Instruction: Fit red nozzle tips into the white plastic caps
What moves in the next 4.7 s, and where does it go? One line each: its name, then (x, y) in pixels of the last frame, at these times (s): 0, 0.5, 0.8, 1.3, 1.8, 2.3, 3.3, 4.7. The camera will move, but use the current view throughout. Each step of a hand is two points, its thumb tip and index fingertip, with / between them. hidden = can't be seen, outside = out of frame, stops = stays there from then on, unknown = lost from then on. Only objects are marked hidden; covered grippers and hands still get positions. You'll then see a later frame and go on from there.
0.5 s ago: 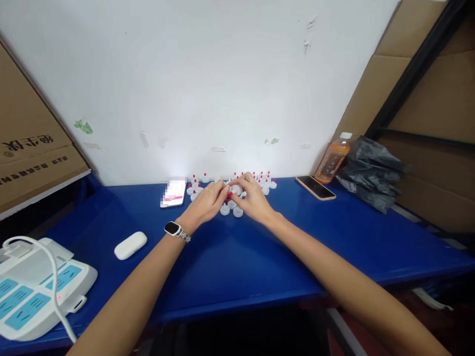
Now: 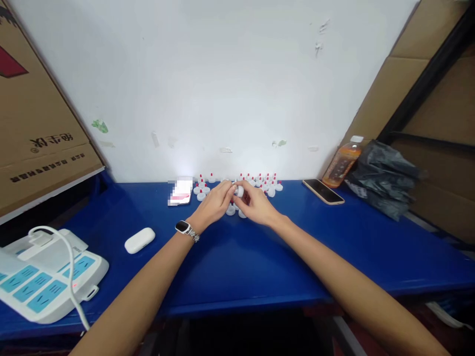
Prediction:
white cap with red tip: (212, 178) (212, 178) (212, 178) (212, 178) (212, 178) (212, 178) (210, 178) (231, 185)
left hand: (236, 188)/(233, 197) (221, 171)/(220, 190) (216, 180)/(214, 187) (224, 189)/(226, 191) (205, 181)/(207, 186) (198, 188)/(196, 195) (204, 189)/(206, 193) (228, 178)/(224, 194)
right hand: (235, 197)/(231, 188) (237, 194)/(235, 185) (240, 189)/(240, 186) (238, 187)/(236, 189) (226, 186)/(228, 194) (211, 194)/(209, 196) (211, 176)/(212, 177) (232, 192)/(230, 185)

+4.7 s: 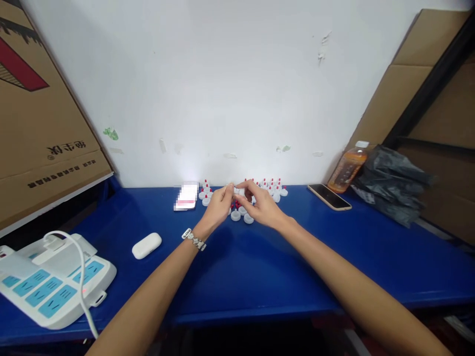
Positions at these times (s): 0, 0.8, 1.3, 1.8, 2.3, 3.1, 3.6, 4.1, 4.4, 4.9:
white cap with red tip: (238, 191) (238, 191) (254, 187) hidden hidden hidden hidden hidden hidden hidden
left hand: (235, 184)/(231, 200) (234, 186)/(229, 202) (238, 191)/(234, 192) (238, 198)/(232, 205) (239, 200)/(234, 207) (239, 201)/(235, 208) (240, 201)/(235, 207) (231, 194)/(227, 201) (234, 197)/(230, 203) (239, 215)/(225, 216)
right hand: (239, 198)/(237, 191) (240, 193)/(240, 199) (249, 190)/(250, 193) (252, 193)/(253, 195) (254, 199)/(253, 201) (256, 199)/(254, 200) (258, 206)/(262, 207) (253, 200)/(252, 202) (251, 194)/(250, 196) (259, 207)/(256, 200)

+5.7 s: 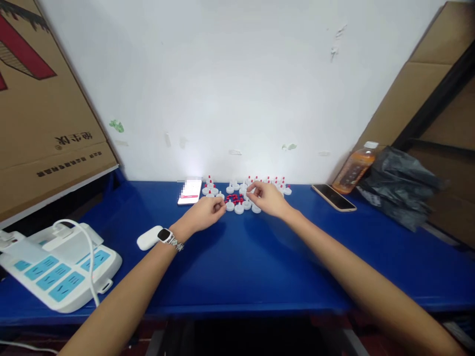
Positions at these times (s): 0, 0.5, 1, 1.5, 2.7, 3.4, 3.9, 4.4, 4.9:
left hand: (228, 207)/(224, 213) (219, 211)/(216, 217) (223, 198)/(221, 207) (261, 193)/(258, 196) (254, 188)/(251, 200) (241, 188)/(239, 192) (251, 202)/(249, 197) (250, 193)/(246, 195) (238, 191)/(234, 199)
right hand: (248, 195)/(247, 195) (214, 189)/(215, 188) (238, 179)/(237, 181) (258, 184)/(263, 205) (257, 184)/(256, 200) (256, 187)/(257, 193) (258, 183)/(255, 189) (247, 192)/(247, 199) (240, 199)/(241, 201)

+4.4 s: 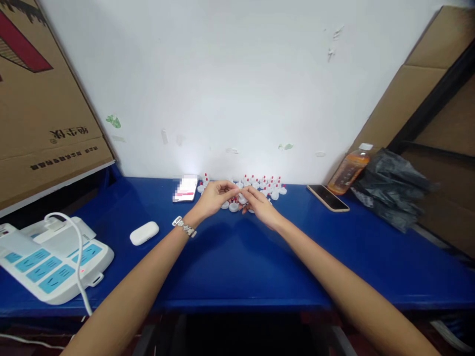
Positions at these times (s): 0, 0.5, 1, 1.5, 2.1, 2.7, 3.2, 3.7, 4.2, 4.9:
white cap with red tip: (207, 183) (207, 183) (207, 183) (206, 183) (238, 179) (253, 188) (245, 188) (256, 184) hidden hidden
left hand: (243, 191)/(240, 194) (232, 189)/(228, 197) (216, 206)/(209, 211) (212, 205)/(206, 211) (219, 191)/(216, 202) (252, 197)/(250, 198) (245, 193)/(244, 199) (235, 189)/(234, 193) (245, 196)/(241, 193) (222, 188)/(219, 196)
right hand: (240, 191)/(241, 197) (233, 197)/(235, 200) (218, 180)/(216, 181) (206, 181)/(208, 181) (237, 175)/(239, 178) (254, 173)/(252, 178) (247, 180)/(251, 201) (249, 181)/(253, 185) (242, 188)/(242, 189) (238, 184)/(238, 189)

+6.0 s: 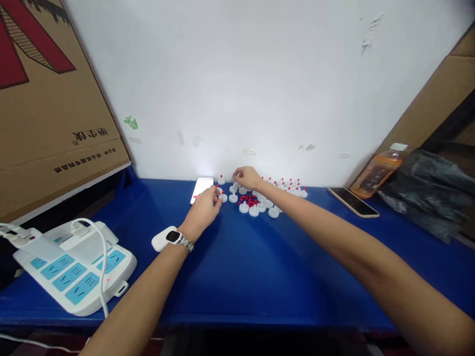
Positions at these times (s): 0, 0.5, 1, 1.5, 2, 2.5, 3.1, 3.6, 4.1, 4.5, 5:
white cap with red tip: (222, 197) (228, 188) (245, 190) (263, 188) hidden hidden hidden hidden hidden hidden hidden
white cap with red tip: (218, 190) (218, 190) (218, 190) (218, 190) (218, 190) (218, 190) (218, 190) (218, 190) (218, 190) (217, 197) (252, 186)
left hand: (222, 199)/(222, 197) (232, 189)/(232, 192) (246, 197)/(245, 192) (266, 192)/(264, 199) (255, 185)/(251, 197) (254, 190)/(253, 191) (258, 202)/(256, 198) (220, 214)/(217, 213) (222, 215)/(217, 215) (221, 202)/(218, 206) (257, 183)/(254, 190)
right hand: (235, 178)/(233, 179) (242, 188)/(242, 192) (259, 189)/(258, 195) (269, 183)/(266, 191) (271, 182)/(269, 191) (264, 188)/(262, 194) (252, 191)/(247, 189) (234, 201)/(234, 205) (220, 190)/(222, 188) (221, 180)/(222, 183) (262, 185)/(254, 192)

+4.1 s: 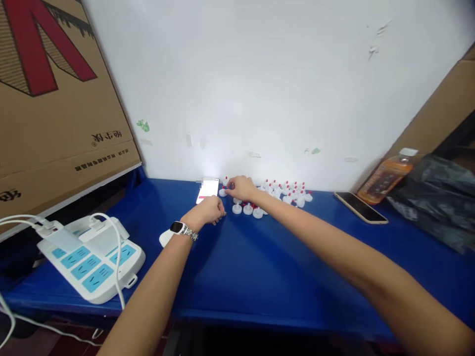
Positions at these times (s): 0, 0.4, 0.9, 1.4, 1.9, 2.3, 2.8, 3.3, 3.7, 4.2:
white cap with red tip: (223, 192) (222, 198) (257, 188) (270, 191) (263, 191) (267, 191) (278, 186) hidden hidden hidden
left hand: (227, 216)/(222, 215) (226, 203)/(224, 206) (262, 185)/(259, 191) (275, 192)/(270, 203) (270, 184)/(264, 199) (272, 184)/(265, 201) (260, 172)/(255, 193) (260, 190)/(257, 188) (247, 188)/(244, 194) (234, 186)/(234, 191)
right hand: (226, 191)/(227, 189) (227, 182)/(228, 184) (267, 187)/(259, 194) (278, 187)/(276, 193) (272, 194)/(265, 189) (276, 186)/(273, 193) (284, 186)/(285, 191) (278, 191)/(276, 193) (265, 192)/(264, 194) (251, 189)/(249, 191)

